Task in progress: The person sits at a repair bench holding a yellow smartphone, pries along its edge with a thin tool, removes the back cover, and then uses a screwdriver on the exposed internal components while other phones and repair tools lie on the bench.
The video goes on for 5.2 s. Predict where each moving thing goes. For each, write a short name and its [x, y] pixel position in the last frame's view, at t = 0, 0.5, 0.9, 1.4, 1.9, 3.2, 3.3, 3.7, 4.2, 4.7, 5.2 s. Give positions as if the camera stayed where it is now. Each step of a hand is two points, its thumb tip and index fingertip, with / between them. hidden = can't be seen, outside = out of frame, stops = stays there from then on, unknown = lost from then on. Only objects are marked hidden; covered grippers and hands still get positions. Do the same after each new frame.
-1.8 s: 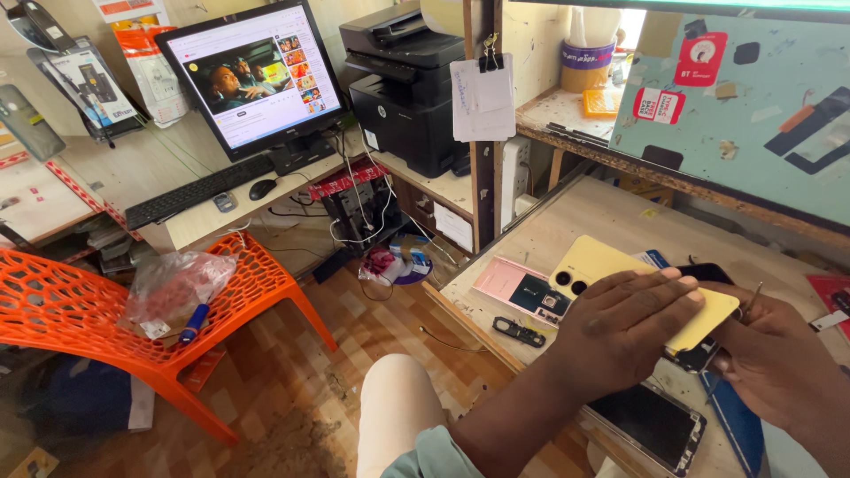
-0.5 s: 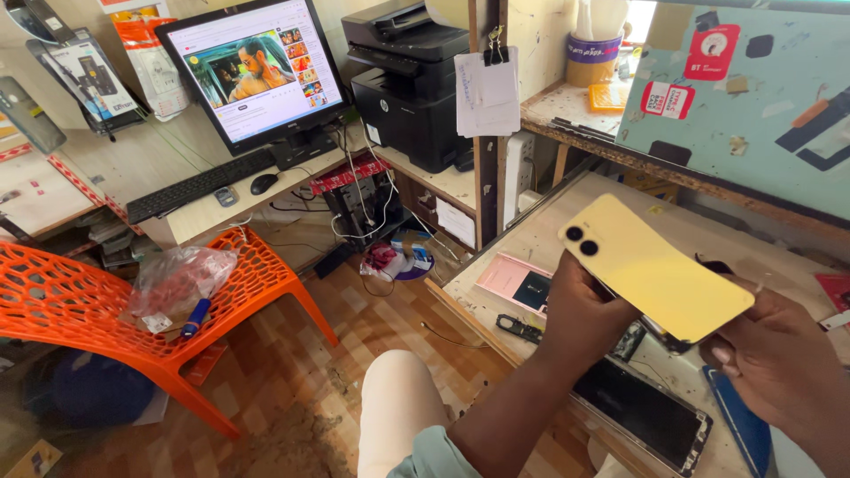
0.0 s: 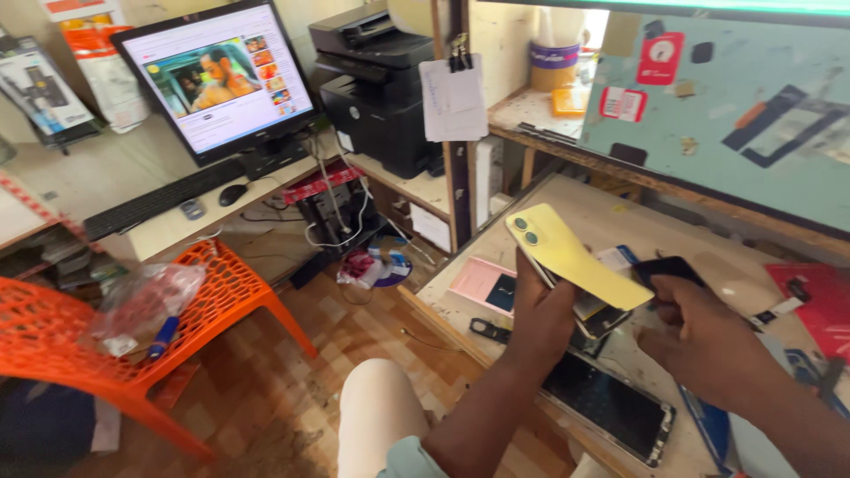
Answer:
yellow smartphone body: [584, 308] [607, 290] [611, 296] [617, 299] [641, 297] [640, 294] [642, 296] [648, 300] [642, 294] [613, 345] [626, 352]
yellow back cover with dark inner side: [575, 259] [614, 276] [617, 280] [622, 286] [649, 284] [653, 289] [657, 292] [660, 287] [654, 279] [653, 316] [682, 334]
left hand: [577, 277]/[559, 235] [635, 320]/[588, 227] [629, 331]/[606, 236] [638, 327]/[612, 243] [655, 341]/[624, 249] [644, 349]/[617, 251] [644, 350]/[616, 251] [649, 356]/[618, 249] [635, 350]/[624, 255] [615, 335]/[634, 303] [617, 354]/[653, 333]
right hand: [638, 325]/[657, 280] [615, 328]/[625, 282] [632, 339]/[624, 293] [639, 326]/[645, 289] [653, 330]/[662, 276] [642, 327]/[648, 265] [646, 328]/[650, 266] [665, 332]/[666, 300] [702, 324]/[686, 274] [667, 326]/[683, 252] [678, 334]/[655, 279]

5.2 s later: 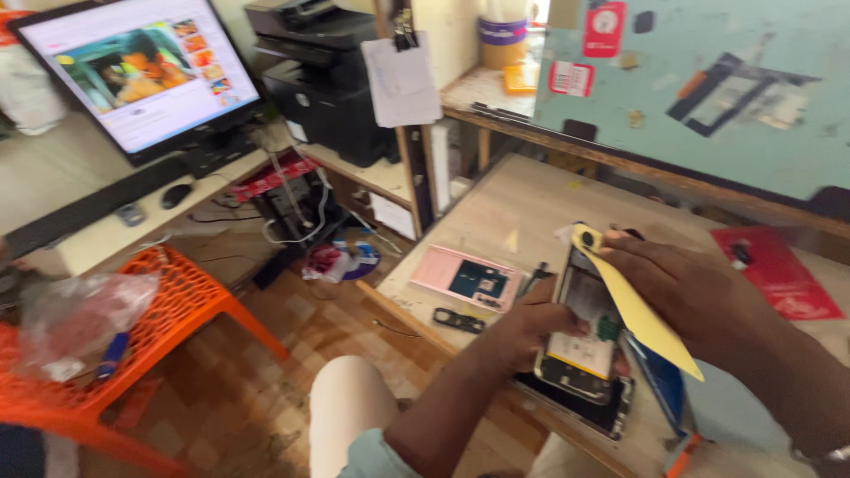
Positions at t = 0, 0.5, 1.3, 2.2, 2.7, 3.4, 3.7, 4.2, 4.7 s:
yellow smartphone body: [584, 325] [587, 326] [571, 324] [557, 316] [567, 311] [567, 317] [568, 327] [577, 315] [576, 333]
yellow back cover with dark inner side: [635, 303] [669, 281] [630, 295] [604, 297] [609, 282] [600, 279] [596, 280] [604, 274] [597, 277]
left hand: [575, 329]/[608, 304] [575, 334]/[619, 319] [569, 300]/[608, 303] [522, 249]/[607, 288] [535, 258]/[607, 281] [543, 262]/[603, 275] [553, 273]/[601, 271] [564, 267]/[597, 264] [579, 289]/[607, 273]
right hand: [631, 303]/[607, 252] [628, 277]/[614, 249] [624, 304]/[607, 250] [617, 298]/[602, 241] [619, 295]/[607, 235] [622, 285]/[606, 231] [623, 285]/[609, 234] [620, 300]/[609, 233] [623, 299]/[608, 259]

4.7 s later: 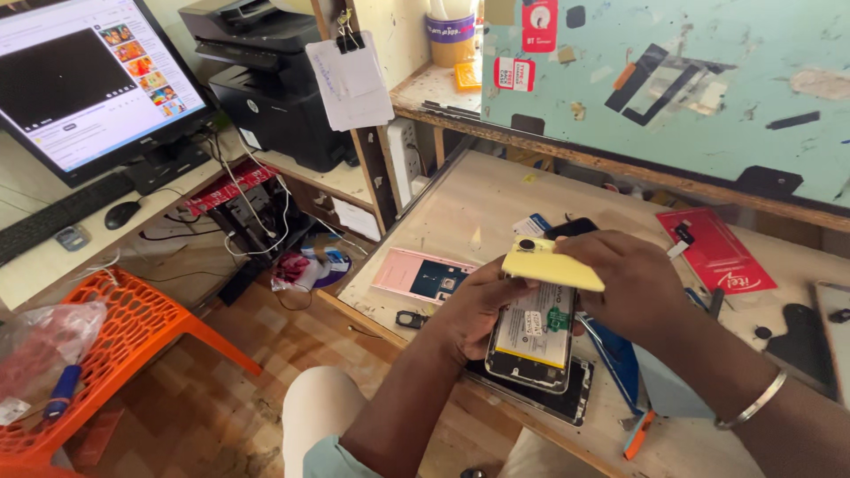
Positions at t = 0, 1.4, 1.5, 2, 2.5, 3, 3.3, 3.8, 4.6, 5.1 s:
yellow smartphone body: [534, 323] [547, 331] [546, 330] [532, 323] [525, 317] [526, 324] [534, 354] [490, 278] [501, 284] [501, 283]
yellow back cover with dark inner side: [551, 266] [617, 177] [614, 180] [579, 204] [598, 170] [598, 220] [757, 93] [575, 269] [582, 256] [582, 256]
left hand: [532, 279]/[559, 261] [550, 306]/[579, 286] [550, 307]/[579, 287] [531, 290]/[564, 276] [475, 233]/[562, 252] [500, 249]/[567, 289] [524, 276]/[575, 335] [420, 233]/[512, 235] [436, 235]/[525, 244] [439, 235]/[525, 244]
right hand: [576, 285]/[560, 248] [612, 211]/[598, 222] [611, 210]/[600, 222] [600, 218]/[585, 236] [568, 243]/[558, 243] [575, 260]/[569, 238] [671, 192]/[673, 191] [611, 289]/[616, 267] [573, 326]/[586, 313] [583, 306]/[603, 304]

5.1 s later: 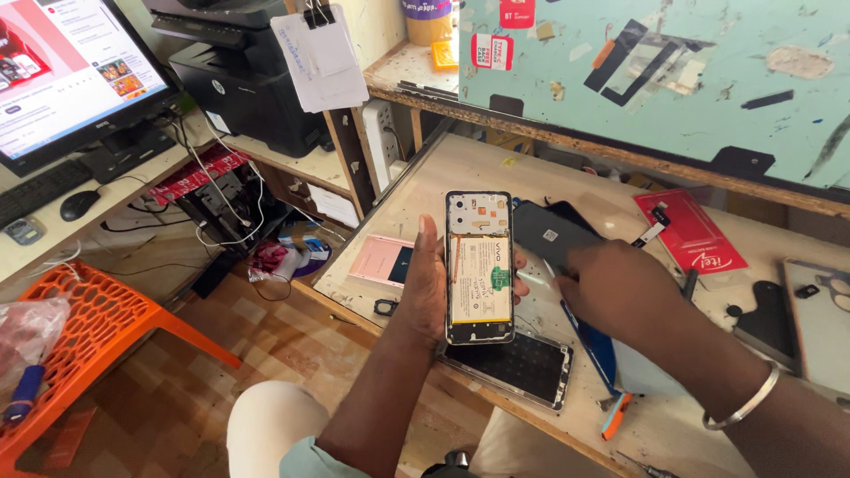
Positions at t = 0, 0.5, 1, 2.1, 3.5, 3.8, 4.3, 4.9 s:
yellow smartphone body: [479, 267] [496, 294] [504, 324] [426, 266] [439, 260] [441, 258] [356, 246] [362, 256]
gray phone-shaped film sheet: [648, 373] [648, 373] [648, 373] [651, 349] [676, 363] [685, 358] [698, 372] [822, 334]
left hand: [415, 219]/[502, 226] [451, 210]/[539, 258] [484, 226]/[552, 301] [386, 254]/[434, 227] [398, 249]/[446, 233] [393, 249]/[442, 223] [306, 245]/[348, 207] [329, 246]/[367, 213]
right hand: [561, 287]/[580, 284] [550, 278]/[532, 216] [556, 344]/[511, 253] [608, 300]/[617, 289] [598, 306]/[627, 292] [614, 303]/[648, 291] [634, 320]/[675, 308] [767, 328]/[829, 272]

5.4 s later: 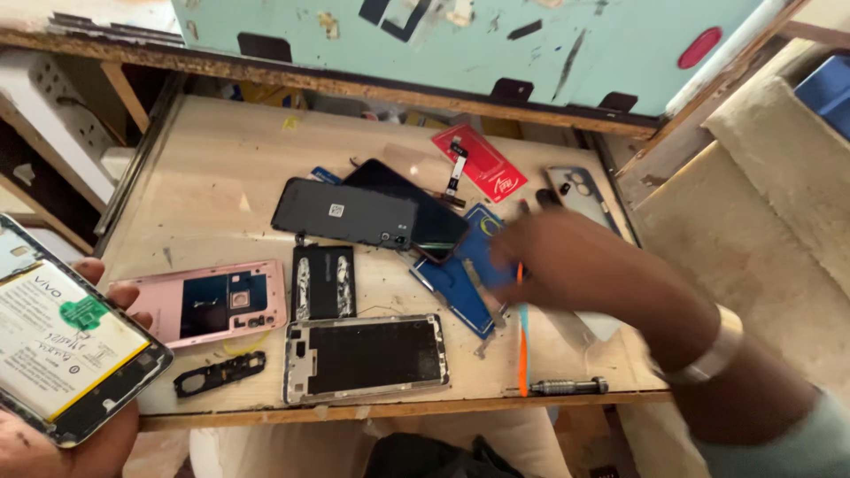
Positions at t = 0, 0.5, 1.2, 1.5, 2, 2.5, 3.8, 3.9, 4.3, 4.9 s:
yellow smartphone body: [53, 339] [178, 293] [225, 307] [226, 320] [235, 319] [237, 340] [233, 344] [219, 349] [223, 357] [215, 364]
silver precision screwdriver: [563, 388] [569, 359] [281, 265] [292, 261] [288, 274] [300, 281] [319, 305] [352, 298] [361, 288] [344, 272]
left hand: [8, 296]/[87, 269] [67, 306]/[179, 243] [129, 292]/[235, 253] [132, 292]/[245, 260] [151, 287]/[257, 263] [162, 293]/[274, 288] [171, 289]/[261, 276] [156, 287]/[260, 272] [161, 285]/[281, 264] [146, 292]/[272, 258]
right hand: [508, 310]/[515, 274] [561, 365]/[554, 350] [294, 253]/[283, 225] [289, 256]/[277, 231] [295, 262]/[287, 238] [300, 283]/[290, 251] [321, 270]/[310, 256] [340, 266]/[325, 252] [335, 274]/[314, 260] [326, 254]/[312, 241]

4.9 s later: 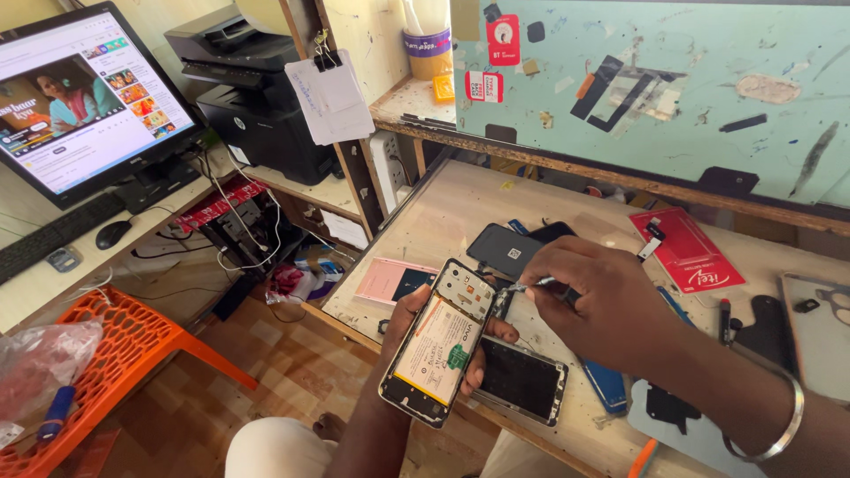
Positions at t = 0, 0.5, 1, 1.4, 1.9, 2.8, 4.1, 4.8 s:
yellow smartphone body: [438, 343] [435, 347] [443, 342] [419, 358] [416, 358] [432, 357] [422, 383] [418, 411]
silver precision screwdriver: [534, 284] [539, 300] [562, 289] [551, 293] [518, 308] [503, 296] [519, 342] [526, 369]
left hand: [421, 280]/[497, 287] [422, 283]/[499, 308] [441, 277]/[517, 331] [419, 292]/[490, 315] [410, 293]/[486, 310] [423, 292]/[489, 311] [412, 316]/[484, 317] [409, 344]/[477, 344]
right hand: [536, 294]/[528, 280] [538, 310]/[525, 294] [558, 306]/[549, 286] [543, 311]/[537, 290] [519, 320]/[513, 303] [526, 324]/[507, 306] [520, 346]/[511, 325] [545, 385]/[534, 371]

